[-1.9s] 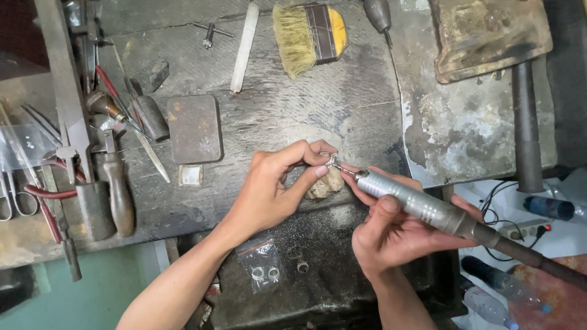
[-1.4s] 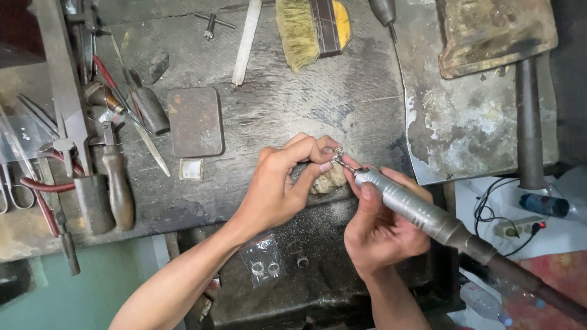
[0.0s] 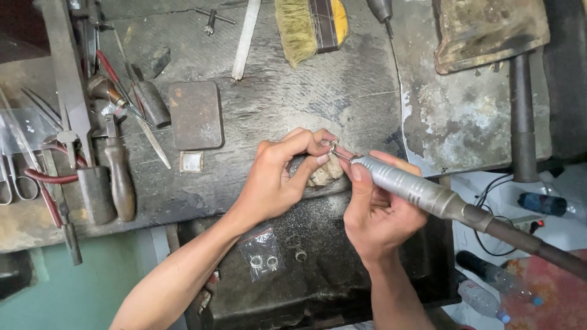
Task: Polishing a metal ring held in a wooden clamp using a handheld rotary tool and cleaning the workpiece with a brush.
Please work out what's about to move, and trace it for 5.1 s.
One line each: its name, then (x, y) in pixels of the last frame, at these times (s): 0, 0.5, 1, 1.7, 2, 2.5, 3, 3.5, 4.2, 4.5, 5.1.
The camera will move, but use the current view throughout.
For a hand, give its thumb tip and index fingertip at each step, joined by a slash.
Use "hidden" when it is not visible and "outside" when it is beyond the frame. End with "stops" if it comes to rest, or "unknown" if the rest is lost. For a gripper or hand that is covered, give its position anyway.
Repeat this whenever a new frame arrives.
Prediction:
silver ring: (332, 147) (333, 146) (332, 148) (331, 148) (326, 145) (319, 143) (319, 144) (313, 139) (313, 138) (311, 135) (308, 134)
silver rotary tool handpiece: (410, 188) (411, 192) (401, 195) (424, 192) (426, 186) (421, 165) (416, 162) stops
left hand: (325, 155)/(318, 160) (326, 155)/(319, 158) (322, 156)/(314, 162) (326, 156)/(322, 155) (323, 155)/(322, 133) (319, 156)/(322, 131) (318, 157)/(323, 135) (309, 149)/(314, 123) (305, 144)/(316, 125) (303, 141)/(316, 124) (302, 137)/(316, 124)
right hand: (357, 164)/(374, 155) (363, 169)/(377, 162) (349, 171)/(375, 161) (379, 172)/(388, 161) (389, 176)/(412, 162) (393, 161)/(418, 147) (392, 158)/(411, 145) stops

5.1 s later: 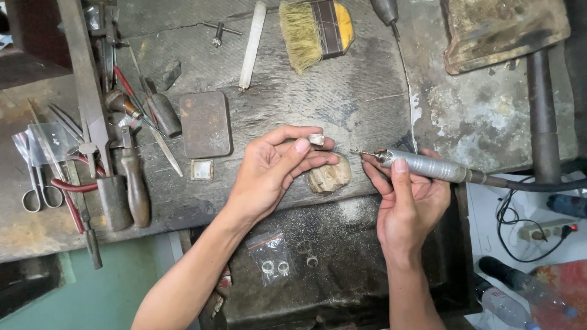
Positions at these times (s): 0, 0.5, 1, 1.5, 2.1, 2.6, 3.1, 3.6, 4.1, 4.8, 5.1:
silver ring: (316, 139) (320, 143) (317, 145) (322, 157) (332, 155) stops
silver rotary tool handpiece: (427, 166) (426, 167) (425, 167) (424, 169) (421, 175) (421, 184) (418, 181) (415, 178) (414, 179) (405, 181) (408, 173)
left hand: (309, 143)/(323, 129) (314, 152)/(319, 131) (320, 160)/(308, 121) (330, 170)/(321, 148) (327, 168)/(320, 167) (322, 162)/(324, 146) (322, 162)/(318, 165) (321, 161)/(312, 164) (321, 161)/(311, 166) stops
right hand: (401, 164)/(421, 151) (401, 164)/(421, 150) (425, 163)/(424, 152) (423, 163)/(423, 153) (406, 172)/(437, 160) (409, 180)/(448, 174) (401, 172)/(450, 171) (397, 172)/(446, 170) (395, 170)/(444, 172) (368, 164)/(392, 158) (367, 159)/(376, 151)

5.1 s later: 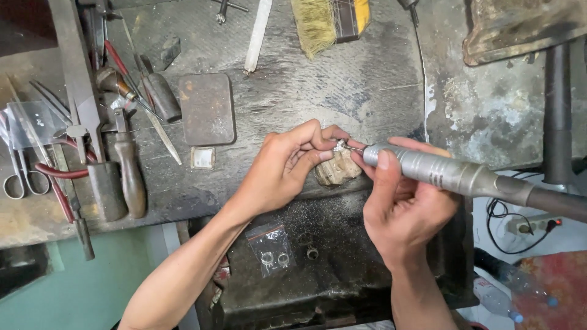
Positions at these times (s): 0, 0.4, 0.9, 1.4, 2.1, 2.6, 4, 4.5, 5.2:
silver rotary tool handpiece: (427, 169) (429, 167) (430, 170) (433, 169) (435, 169) (430, 174) (440, 178) (431, 173) (431, 173)
right hand: (384, 152)/(391, 144) (386, 150)/(389, 144) (384, 154)/(393, 145) (386, 153)/(388, 144) (385, 154)/(388, 145) (374, 158)/(383, 145) (407, 169)/(456, 165) (390, 161)/(432, 154) (385, 160)/(426, 152)

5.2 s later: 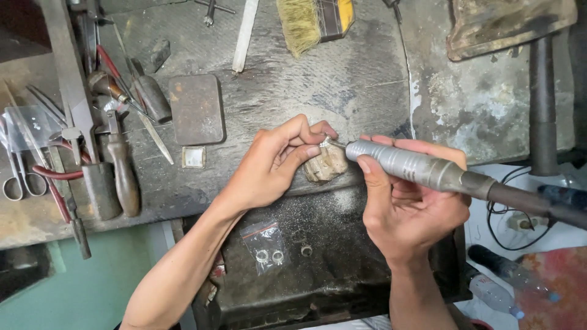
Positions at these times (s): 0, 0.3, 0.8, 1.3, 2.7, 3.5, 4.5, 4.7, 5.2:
silver ring: (325, 142) (326, 143) (325, 142) (325, 142) (325, 142) (315, 138) (291, 135) stops
silver rotary tool handpiece: (408, 165) (419, 171) (411, 165) (405, 158) (410, 162) (448, 172) (438, 182) (426, 183) (415, 182)
left hand: (316, 148)/(307, 151) (316, 147)/(311, 151) (316, 147)/(308, 151) (315, 148)/(306, 151) (315, 148)/(307, 152) (313, 151)/(307, 135) (241, 153)/(224, 95) (231, 145)/(193, 64) (254, 94)/(208, 45)
right hand: (365, 154)/(403, 144) (383, 160)/(422, 151) (377, 156)/(425, 143) (361, 150)/(401, 138) (358, 153)/(391, 140) (419, 164)/(462, 150) (409, 176)/(450, 165) (396, 178)/(436, 166) (387, 178)/(426, 164)

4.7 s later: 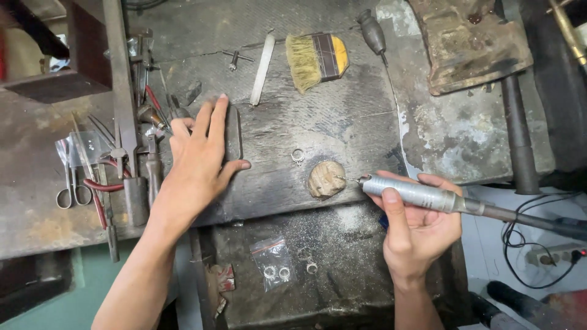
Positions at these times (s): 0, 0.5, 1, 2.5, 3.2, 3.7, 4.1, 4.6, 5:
silver ring: (297, 155) (297, 155) (297, 155) (333, 161) stops
silver rotary tool handpiece: (411, 193) (403, 193) (397, 199) (409, 185) (403, 180) (399, 185) (399, 186) (406, 186) (404, 188)
white candle: (262, 69) (262, 69) (296, 144) (252, 110) stops
left hand: (248, 164)/(223, 98) (269, 122)/(235, 85) (281, 181)/(284, 154) (326, 164)/(330, 162) (326, 164)/(320, 166) (325, 163)/(318, 166) (325, 162)/(317, 166) (326, 162)/(324, 165) (324, 161)/(325, 165)
right hand: (385, 190)/(419, 179) (378, 190)/(411, 178) (374, 196)/(405, 184) (395, 178)/(410, 171) (378, 171)/(394, 164) (366, 172)/(377, 164) (363, 171)/(376, 164) (373, 173)/(380, 165) (372, 174)/(381, 167)

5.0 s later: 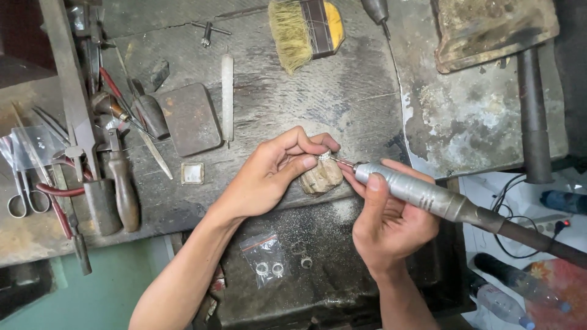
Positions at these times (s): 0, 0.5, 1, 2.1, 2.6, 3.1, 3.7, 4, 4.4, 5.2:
silver ring: (324, 156) (309, 137) (311, 144) (321, 158) stops
left hand: (315, 158)/(316, 161) (297, 137)/(303, 134) (299, 139)/(307, 138) (317, 169)/(320, 153) (313, 159)/(319, 156) (313, 159)/(319, 156) (312, 160)/(319, 157) (311, 160)/(314, 161) (312, 161)/(313, 161) (312, 160)/(309, 162)
right hand: (373, 173)/(382, 164) (385, 174)/(392, 164) (383, 173)/(401, 164) (383, 176)/(393, 167) (379, 177)/(393, 167) (374, 175)/(392, 168) (369, 176)/(388, 167) (358, 173)/(373, 162) stops

